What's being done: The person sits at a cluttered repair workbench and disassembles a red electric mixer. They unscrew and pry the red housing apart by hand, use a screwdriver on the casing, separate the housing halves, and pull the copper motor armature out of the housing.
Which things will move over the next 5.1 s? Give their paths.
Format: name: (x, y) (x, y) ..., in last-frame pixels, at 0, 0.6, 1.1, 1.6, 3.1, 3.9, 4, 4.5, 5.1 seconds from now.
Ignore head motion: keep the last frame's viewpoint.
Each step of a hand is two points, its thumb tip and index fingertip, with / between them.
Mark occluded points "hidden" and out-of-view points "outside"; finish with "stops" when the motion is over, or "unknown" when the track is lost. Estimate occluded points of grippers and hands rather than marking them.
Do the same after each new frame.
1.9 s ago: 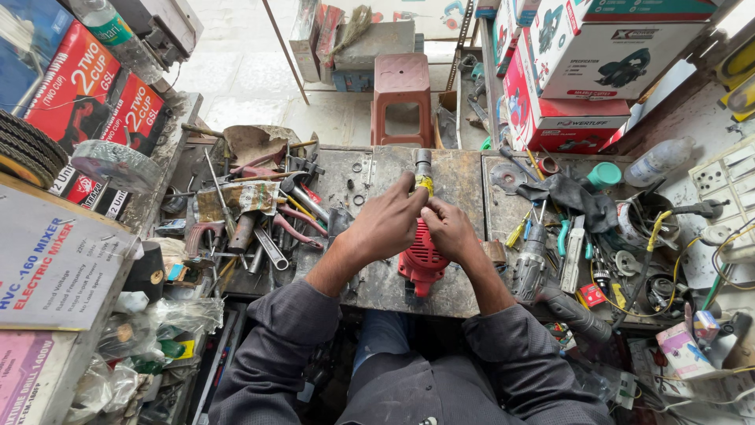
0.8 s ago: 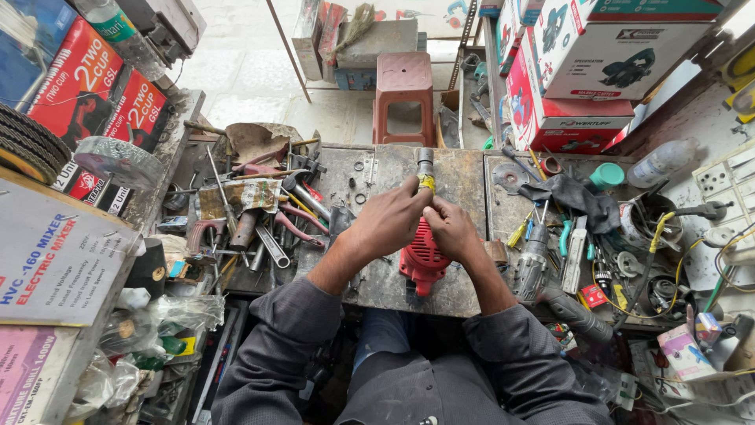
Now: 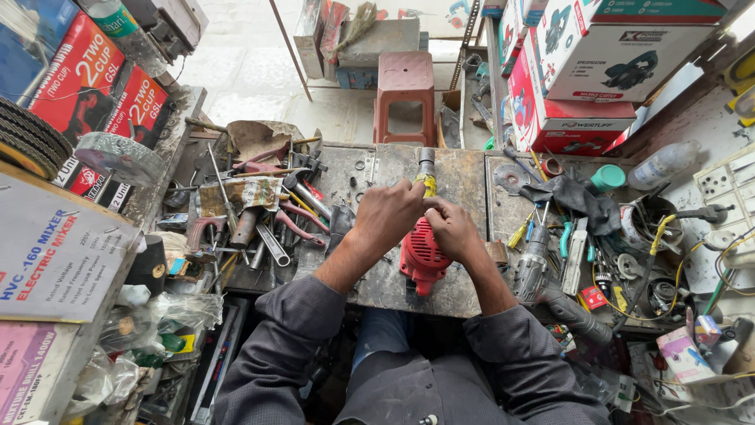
left hand: (426, 202)/(412, 199) (434, 205)/(411, 203) (426, 207)/(414, 198) (428, 206)/(416, 200) (425, 205)/(410, 200) (427, 206)/(415, 199) (429, 202)/(411, 198) (430, 203)/(409, 205) (430, 170)/(387, 187)

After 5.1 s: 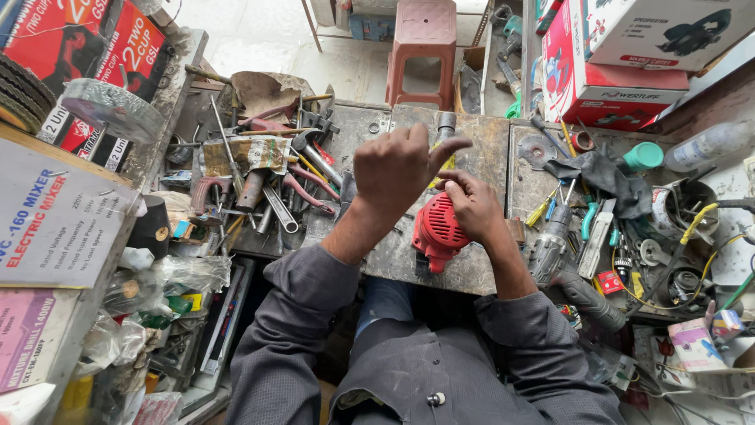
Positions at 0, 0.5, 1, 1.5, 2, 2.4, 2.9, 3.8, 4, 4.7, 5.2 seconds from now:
left hand: (462, 144)/(412, 159) (408, 143)/(377, 149) (410, 206)/(395, 193) (441, 199)/(453, 193) (433, 204)/(442, 202) (429, 203)/(439, 195) (428, 203)/(436, 193) (431, 208)/(431, 206) (429, 211)/(432, 192) (437, 204)/(446, 197) (411, 191)/(409, 184)

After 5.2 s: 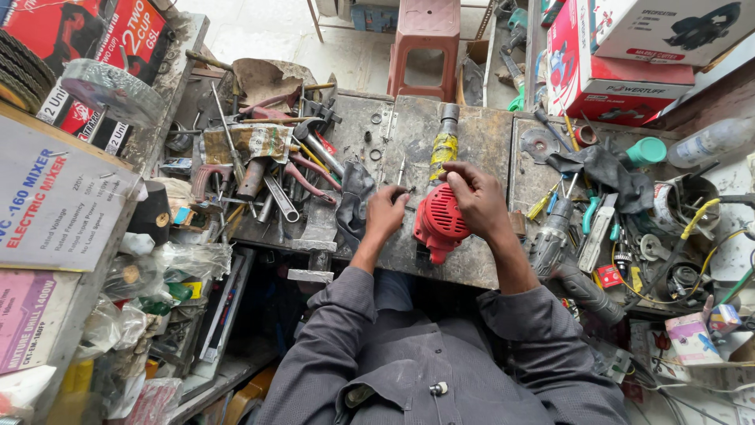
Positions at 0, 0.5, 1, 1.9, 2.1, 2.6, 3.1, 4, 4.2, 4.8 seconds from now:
red plastic motor housing: (442, 221) (448, 211) (541, 195) (540, 209) (538, 200) (522, 173) (496, 168) (505, 171) stops
gray metal bearing plate: hidden (413, 213) (482, 185) (504, 189) (501, 183) (480, 159) hidden hidden hidden hidden
left hand: (414, 182)/(412, 175) (416, 233)/(421, 179) (426, 239)/(413, 192) (438, 236)/(424, 194) (441, 235)/(421, 190) (448, 235)/(423, 183) (449, 227)/(421, 178) (463, 213)/(429, 172) stops
right hand: (445, 172)/(441, 159) (432, 218)/(459, 165) (577, 179)/(595, 154) (595, 188)/(565, 173) (594, 178)/(566, 166) (530, 138)/(565, 125) (469, 154)/(510, 116) (609, 316)/(679, 269) (606, 299)/(669, 262) (592, 227)/(638, 221)

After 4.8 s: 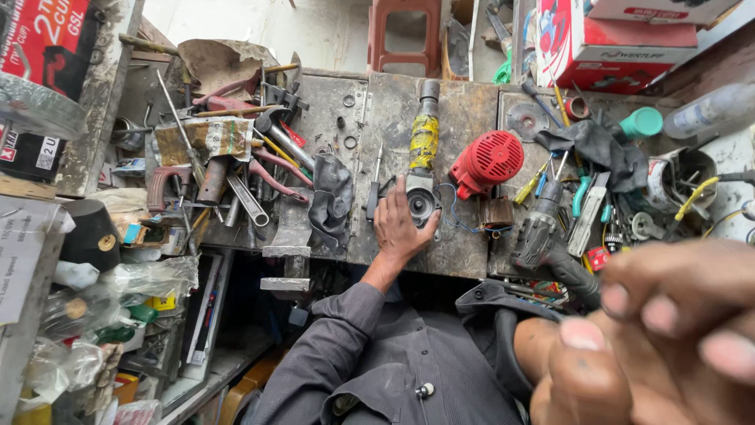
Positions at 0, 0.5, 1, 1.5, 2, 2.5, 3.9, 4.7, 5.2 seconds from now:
red plastic motor housing: (487, 163) (483, 163) (478, 163) (479, 163) (492, 162) (522, 198) (488, 235) (489, 237) (503, 236)
gray metal bearing plate: hidden hidden hidden hidden hidden (473, 188) (441, 242) (454, 247) (456, 245)
left hand: (442, 209)/(399, 165) (442, 206)/(397, 163) (439, 210)/(419, 190) (439, 208)/(419, 190) (440, 210)/(415, 185) (394, 200)/(381, 177) (468, 282)/(432, 203) (481, 287)/(438, 211) (462, 278)/(431, 206)
right hand: (578, 294)/(637, 288) (469, 150)/(527, 116) (449, 159)/(507, 114) (449, 157)/(509, 115) (476, 144)/(538, 113) (579, 184)/(547, 162) (538, 213)/(500, 190) (542, 211)/(499, 189) (558, 215)/(516, 189)

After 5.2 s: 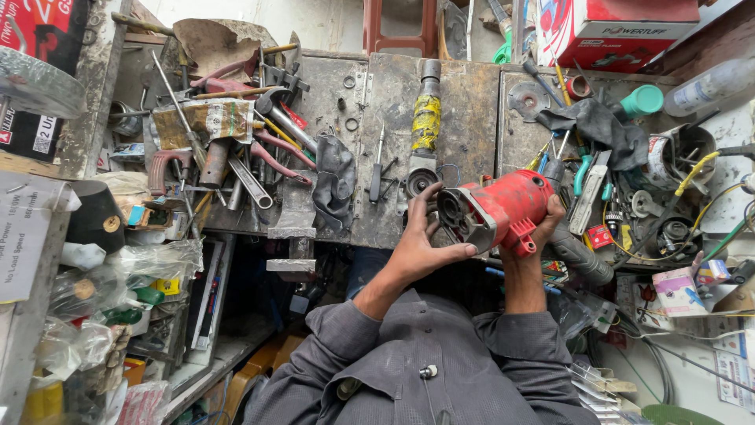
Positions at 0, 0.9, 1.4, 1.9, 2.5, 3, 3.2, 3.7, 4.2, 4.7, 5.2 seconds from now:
red plastic motor housing: (510, 210) (535, 239) (569, 222) (570, 235) (541, 240) (532, 245) (524, 245) (514, 244) (499, 245) (483, 245) (472, 237)
gray metal bearing plate: (464, 220) (476, 249) (476, 267) (412, 200) (366, 162) (379, 143) (367, 141) (357, 147) (361, 157) stops
left hand: (471, 251)/(438, 182) (500, 262)/(471, 222) (494, 275)/(471, 220) (425, 210)/(398, 164) (391, 154)/(361, 130) (397, 137)/(379, 114) (383, 133)/(369, 114) (383, 152)/(344, 122) (474, 252)/(442, 193) (496, 278)/(463, 216) (482, 267)/(455, 208)
right hand: (566, 186)/(523, 163) (600, 228)/(555, 201) (629, 225)/(579, 190) (617, 214)/(584, 182) (555, 214)/(533, 192) (552, 221)/(530, 200) (559, 224)/(529, 200) (558, 225)/(522, 201) (509, 223)/(480, 200) (503, 215)/(466, 201) (492, 225)/(456, 226)

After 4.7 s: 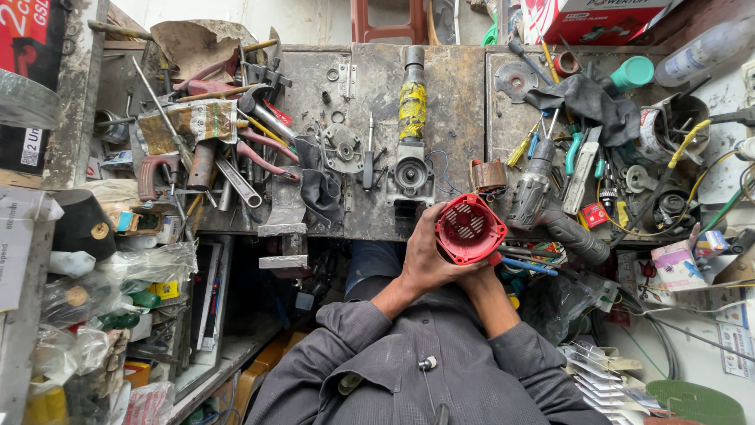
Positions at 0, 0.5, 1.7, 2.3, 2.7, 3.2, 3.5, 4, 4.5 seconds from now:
red plastic motor housing: (470, 229) (459, 222) (460, 217) (461, 217) (463, 217) (463, 217) (462, 216) (461, 219) (407, 244)
left hand: (484, 262)/(447, 201) (470, 252)/(440, 194) (469, 249)/(441, 190) (470, 247)/(442, 190) (474, 247)/(444, 189) (468, 246)/(442, 189) (470, 240)/(444, 188) (470, 250)/(443, 189) (412, 279)/(383, 216)
right hand: (488, 198)/(451, 187) (479, 209)/(443, 212) (395, 404)/(403, 396) (394, 374)/(416, 384) (299, 395)/(288, 371) (370, 394)/(373, 375) (415, 330)/(409, 309) (476, 175)/(499, 150) (450, 171)/(488, 143)

